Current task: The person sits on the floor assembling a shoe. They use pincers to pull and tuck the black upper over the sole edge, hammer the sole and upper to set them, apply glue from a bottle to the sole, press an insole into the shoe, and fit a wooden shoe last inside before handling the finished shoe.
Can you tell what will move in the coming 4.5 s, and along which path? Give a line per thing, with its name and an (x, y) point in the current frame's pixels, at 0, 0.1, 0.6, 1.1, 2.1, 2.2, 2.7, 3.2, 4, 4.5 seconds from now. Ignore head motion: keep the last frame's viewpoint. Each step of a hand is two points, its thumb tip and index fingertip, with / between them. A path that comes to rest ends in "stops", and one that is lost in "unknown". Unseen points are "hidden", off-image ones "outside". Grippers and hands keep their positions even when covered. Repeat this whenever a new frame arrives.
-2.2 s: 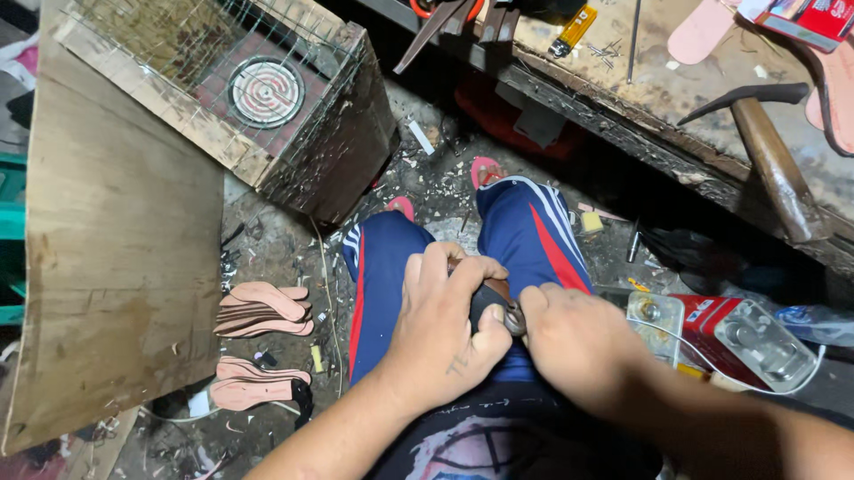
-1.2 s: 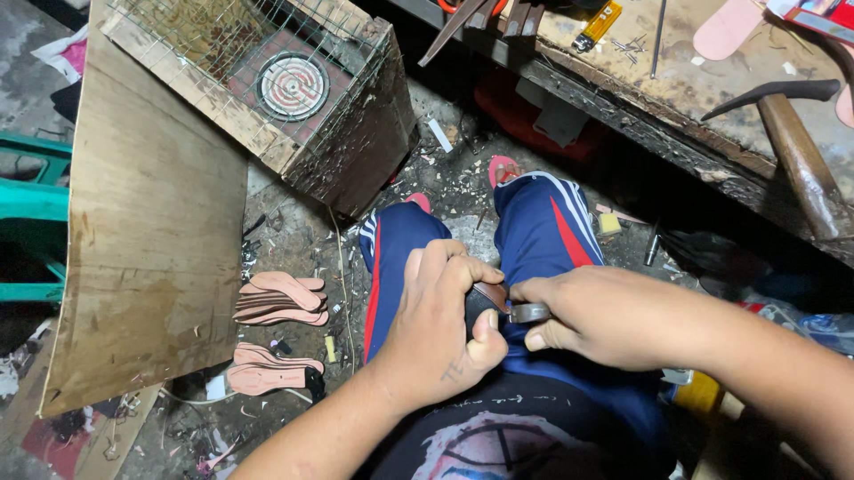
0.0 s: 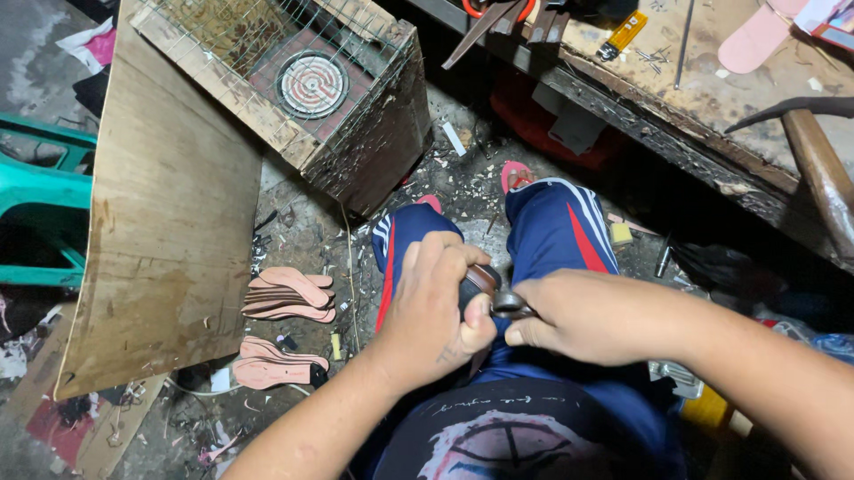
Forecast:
black shoe on wooden last: (476, 288) (481, 297) (474, 281) (543, 257) (479, 264) (478, 263) (469, 256) (469, 252) (506, 230) (459, 238)
metal pincers with gray handles: (511, 305) (514, 318) (539, 343) (589, 366) stops
wooden-handled cobbler's hammer: (817, 160) (817, 160) (817, 160) (819, 156) (664, 289) (799, 329) (605, 273) (631, 263) (723, 262) (621, 314)
left hand: (490, 302)/(483, 254) (493, 310)/(488, 264) (491, 287)/(475, 241) (554, 284)/(574, 188) (538, 293)/(533, 226) (538, 292)/(531, 226) (535, 278)/(524, 212) (544, 269)/(523, 214) (522, 270)/(496, 190) (490, 275)/(451, 196)
right hand: (508, 344)/(515, 327) (505, 355)/(517, 343) (537, 370)/(549, 344) (772, 220)/(842, 180) (633, 321)/(652, 277) (656, 320)/(654, 293) (610, 307)/(624, 283) (639, 329)/(657, 298) (700, 318)/(751, 246) (604, 334)/(605, 261)

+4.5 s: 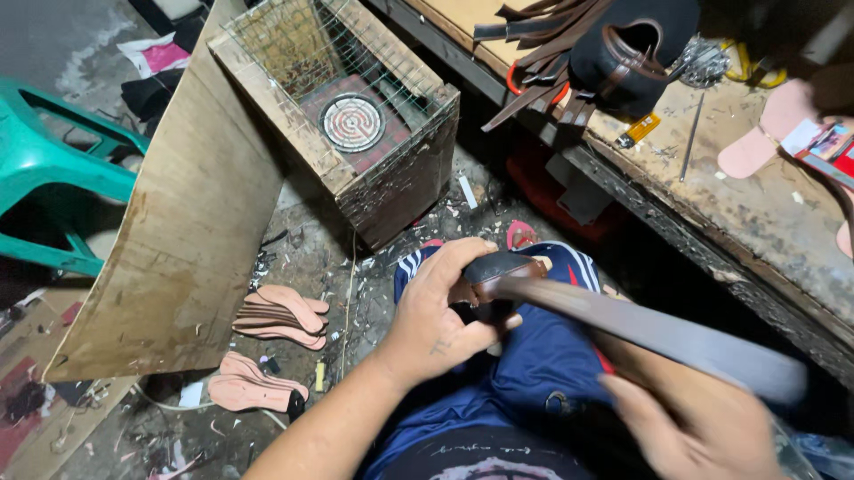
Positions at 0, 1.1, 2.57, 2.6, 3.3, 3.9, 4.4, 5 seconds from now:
black shoe on wooden last: (491, 283) (451, 296) (502, 307) (502, 307) (502, 296) (507, 301) (510, 285) (511, 293)
wooden-handled cobbler's hammer: (654, 363) (612, 308) (616, 330) (648, 334) (615, 327) (585, 277) (619, 343) (642, 322)
left hand: (513, 321)/(491, 245) (469, 341)/(437, 251) (422, 234)/(443, 243) (423, 234)/(442, 244) (484, 303)/(465, 281) (496, 325)/(475, 290) (499, 278)/(461, 270) (495, 305)/(474, 276)
right hand: (615, 391)/(622, 323) (625, 362)/(643, 302) (588, 365)/(588, 316) (604, 375)/(602, 314) (624, 369)/(637, 329) (592, 319)/(593, 275) (599, 375)/(605, 337) (632, 356)/(643, 314)

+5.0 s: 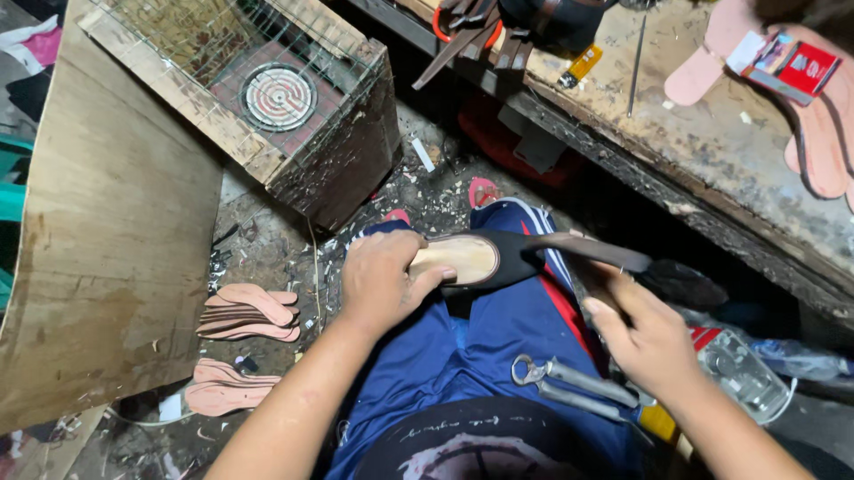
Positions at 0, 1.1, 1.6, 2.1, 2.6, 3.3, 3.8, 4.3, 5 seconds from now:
black shoe on wooden last: (464, 260) (479, 246) (395, 241) (338, 267) (413, 339) (469, 331) (462, 307) (346, 247) (337, 276)
metal pincers with gray handles: (566, 383) (566, 383) (566, 383) (566, 383) (566, 383) (566, 383) (566, 383) (566, 383) (510, 353)
wooden-handled cobbler's hammer: (590, 277) (631, 249) (590, 249) (462, 275) (486, 284) (613, 270) (660, 245) (747, 168) (671, 70)
left hand: (449, 275)/(423, 248) (462, 287)/(461, 215) (410, 269)/(386, 199) (351, 276)/(335, 237) (405, 276)/(435, 244) (497, 326)/(507, 275) (477, 315)/(475, 238) (321, 216)/(303, 199) (332, 264)/(337, 187)
right hand: (592, 305)/(599, 261) (625, 285)/(643, 240) (599, 285)/(598, 230) (493, 304)/(489, 257) (506, 316)/(507, 288) (603, 307)/(612, 267) (657, 279)/(675, 234) (711, 202)/(737, 180) (508, 353)/(495, 328)

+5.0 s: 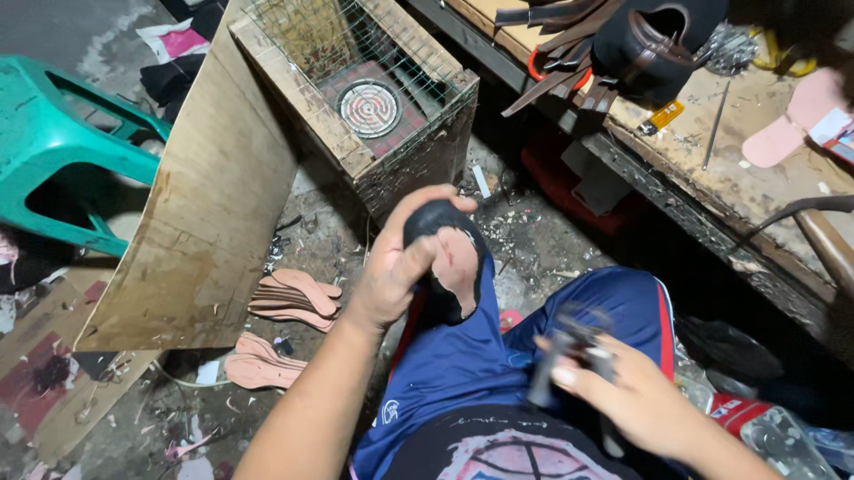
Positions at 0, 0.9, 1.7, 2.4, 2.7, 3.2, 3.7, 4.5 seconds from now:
black shoe on wooden last: (444, 260) (484, 202) (481, 127) (471, 209) (453, 266) (457, 265) (468, 260) (468, 260)
metal pincers with gray handles: (576, 363) (525, 316) (746, 174) (739, 182) stops
stack of black shoe uppers with brown trim: (654, 47) (654, 47) (654, 47) (654, 47) (654, 47) (684, 9) (764, 70) (740, 98)
left hand: (438, 251)/(444, 189) (496, 267)/(509, 230) (431, 214)/(426, 189) (414, 191)/(442, 195) (443, 238)/(445, 228) (444, 238)/(435, 223) (500, 132)/(479, 110) (638, 110)/(642, 108)
right hand: (562, 372)/(549, 348) (498, 328)/(489, 338) (720, 182)/(753, 169) (487, 340)/(475, 280) (529, 227)/(539, 183) (682, 64)/(725, 15) (723, 131)/(765, 80) (653, 140)/(663, 115)

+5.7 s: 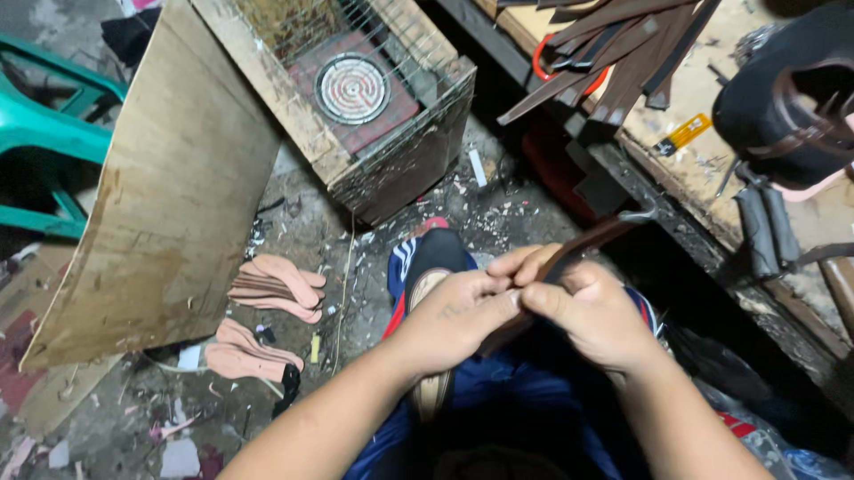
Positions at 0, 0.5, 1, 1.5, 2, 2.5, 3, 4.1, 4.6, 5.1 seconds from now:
black shoe on wooden last: (435, 307) (435, 307) (432, 321) (468, 330) (491, 361) (531, 392) (515, 352) (507, 339) stops
black strap with brown edging: (567, 253) (441, 289) (436, 303) (465, 334) (488, 387) (523, 379) (510, 302) stops
left hand: (520, 296)/(530, 297) (371, 259)/(387, 264) (396, 327)/(404, 333) (417, 339)/(432, 329) (434, 356)/(446, 344) (478, 373)/(505, 340) (499, 361)/(509, 280) (503, 364)/(502, 307) (504, 364)/(502, 317) (505, 367)/(499, 324)
right hand: (531, 291)/(521, 280) (507, 313)/(519, 330) (468, 330)/(469, 353) (513, 359)/(504, 359) (532, 372)/(517, 352) (544, 369)/(531, 345) (540, 322)/(537, 303) (526, 323)/(521, 309) stops

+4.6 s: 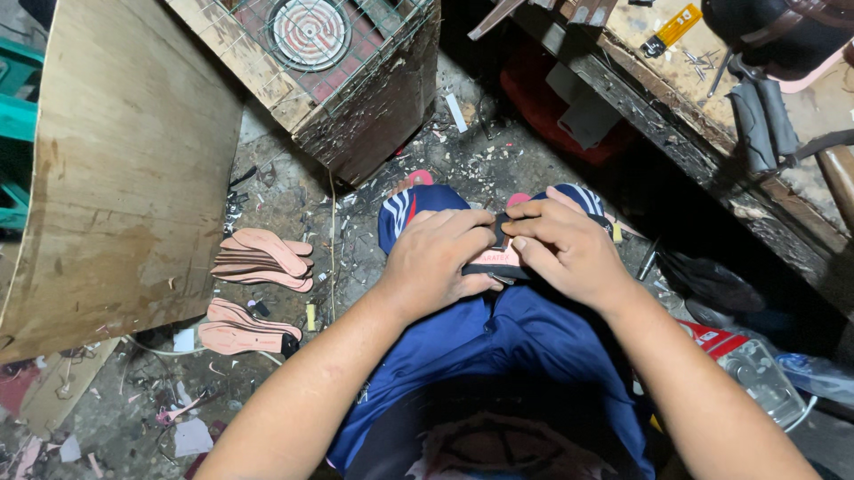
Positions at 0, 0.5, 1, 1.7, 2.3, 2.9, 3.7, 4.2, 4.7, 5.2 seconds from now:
black shoe on wooden last: (496, 253) (499, 252) (504, 249) (508, 252) (510, 252) (519, 247) (521, 247) (518, 247) (527, 242) (523, 256)
wooden-handled cobbler's hammer: (842, 180) (842, 180) (842, 180) (842, 180) (842, 180) (842, 180) (638, 288) (655, 323) (604, 293) (841, 276)
left hand: (497, 293)/(490, 244) (498, 295)/(488, 252) (498, 287)/(491, 273) (493, 278)/(486, 267) (492, 277)/(491, 252) (486, 263)/(490, 251) (499, 270)/(489, 229) (504, 289)/(488, 221) (502, 287)/(500, 216) (506, 291)/(527, 223)
right hand: (521, 245)/(509, 231) (516, 247)/(513, 232) (512, 246)/(511, 232) (510, 289)/(509, 241) (509, 283)/(512, 244) (635, 210)/(648, 181) (626, 309)/(639, 256) (583, 325)/(593, 271) (574, 315)/(582, 273) (757, 302)/(769, 270)

